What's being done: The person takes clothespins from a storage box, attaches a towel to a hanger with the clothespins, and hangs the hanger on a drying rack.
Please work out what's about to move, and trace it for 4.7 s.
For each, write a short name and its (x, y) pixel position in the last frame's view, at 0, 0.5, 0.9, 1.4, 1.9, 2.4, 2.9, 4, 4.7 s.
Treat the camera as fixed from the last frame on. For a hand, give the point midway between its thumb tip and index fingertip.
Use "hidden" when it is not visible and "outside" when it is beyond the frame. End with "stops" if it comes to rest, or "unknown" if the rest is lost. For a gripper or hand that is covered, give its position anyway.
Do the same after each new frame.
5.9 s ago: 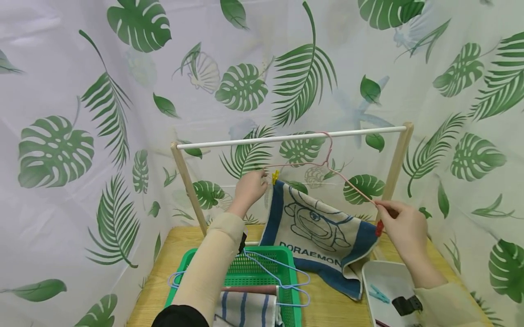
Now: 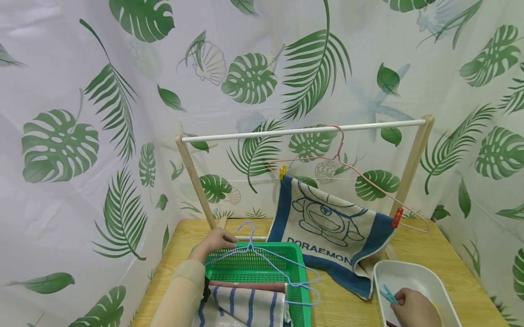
light blue clothespin: (389, 295) (388, 295) (387, 295) (387, 296) (390, 295) (394, 289) (396, 288) (382, 276) (372, 272)

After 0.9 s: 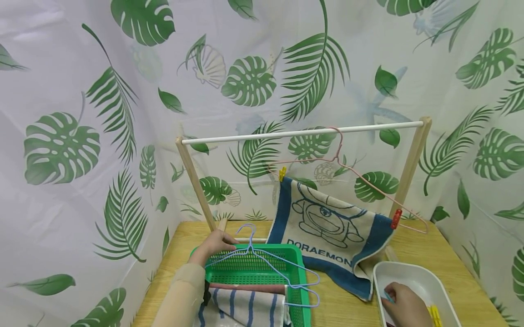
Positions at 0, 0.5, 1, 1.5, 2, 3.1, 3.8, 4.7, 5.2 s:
light blue clothespin: (387, 296) (388, 297) (390, 297) (394, 291) (396, 289) (382, 277) (372, 273) (368, 277) (365, 278)
right hand: (380, 287) (380, 286) (381, 286) (390, 280) (397, 273) (386, 257) (377, 256) (371, 258) (371, 260)

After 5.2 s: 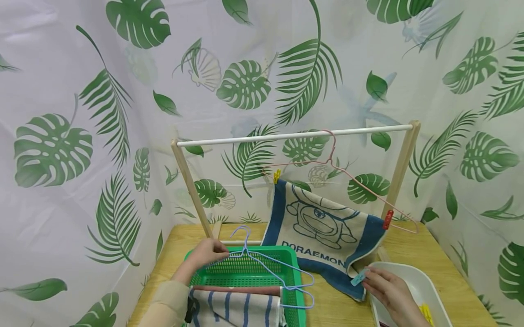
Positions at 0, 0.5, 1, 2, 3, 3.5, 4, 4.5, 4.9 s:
light blue clothespin: (359, 278) (358, 280) (361, 282) (361, 279) (358, 269) (351, 260) (346, 250) (341, 239) (341, 228)
lavender wire hanger: (246, 253) (245, 253) (241, 247) (238, 241) (249, 223) (254, 208) (259, 193) (265, 179) (268, 169)
white towel with blue wavy stripes: (236, 310) (236, 311) (235, 309) (234, 306) (239, 296) (241, 286) (247, 277) (251, 263) (256, 256)
left hand: (240, 247) (240, 251) (235, 246) (235, 245) (243, 229) (246, 216) (250, 203) (254, 189) (255, 181)
right hand: (364, 260) (364, 263) (365, 264) (366, 263) (364, 255) (358, 246) (353, 236) (350, 228) (349, 220)

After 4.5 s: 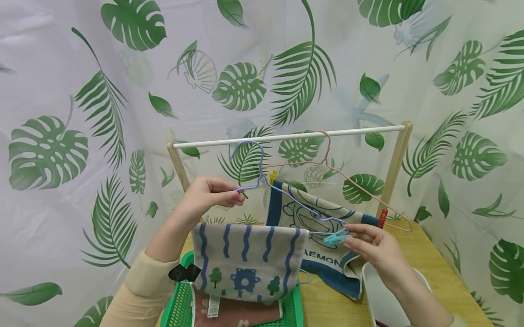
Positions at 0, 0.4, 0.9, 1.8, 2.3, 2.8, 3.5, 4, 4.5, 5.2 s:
light blue clothespin: (337, 238) (336, 228) (342, 214) (339, 215) (335, 220) (334, 221) (332, 221) (334, 218) (333, 218) (335, 224)
lavender wire hanger: (261, 180) (264, 169) (258, 154) (268, 165) (272, 170) (281, 179) (284, 178) (282, 179) (281, 180) (277, 179)
white towel with blue wavy stripes: (248, 263) (252, 256) (260, 237) (265, 247) (266, 251) (268, 251) (269, 251) (273, 252) (272, 254) (272, 259)
left hand: (250, 190) (251, 182) (249, 171) (256, 179) (258, 184) (263, 190) stops
right hand: (346, 227) (344, 219) (351, 208) (349, 211) (346, 217) (342, 219) (335, 215) (337, 211) (339, 210) (342, 217)

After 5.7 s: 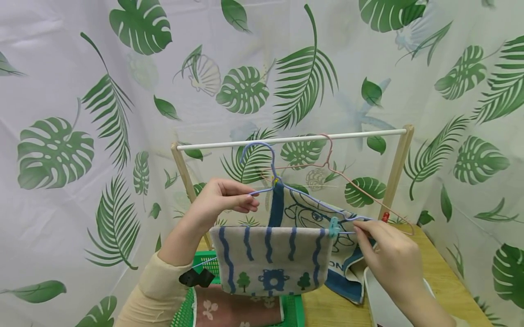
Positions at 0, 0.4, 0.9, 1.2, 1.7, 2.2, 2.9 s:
light blue clothespin: (332, 227) (329, 227) (319, 227) (313, 228) (301, 228) (294, 231) (294, 247)
lavender wire hanger: (275, 180) (271, 179) (261, 180) (255, 182) (240, 185) (232, 192) (231, 203)
white towel with blue wavy stripes: (269, 260) (266, 260) (257, 262) (251, 262) (241, 266) (237, 270) (233, 285)
right hand: (354, 220) (365, 223) (373, 225) (377, 227) (384, 233) (391, 242) (397, 246)

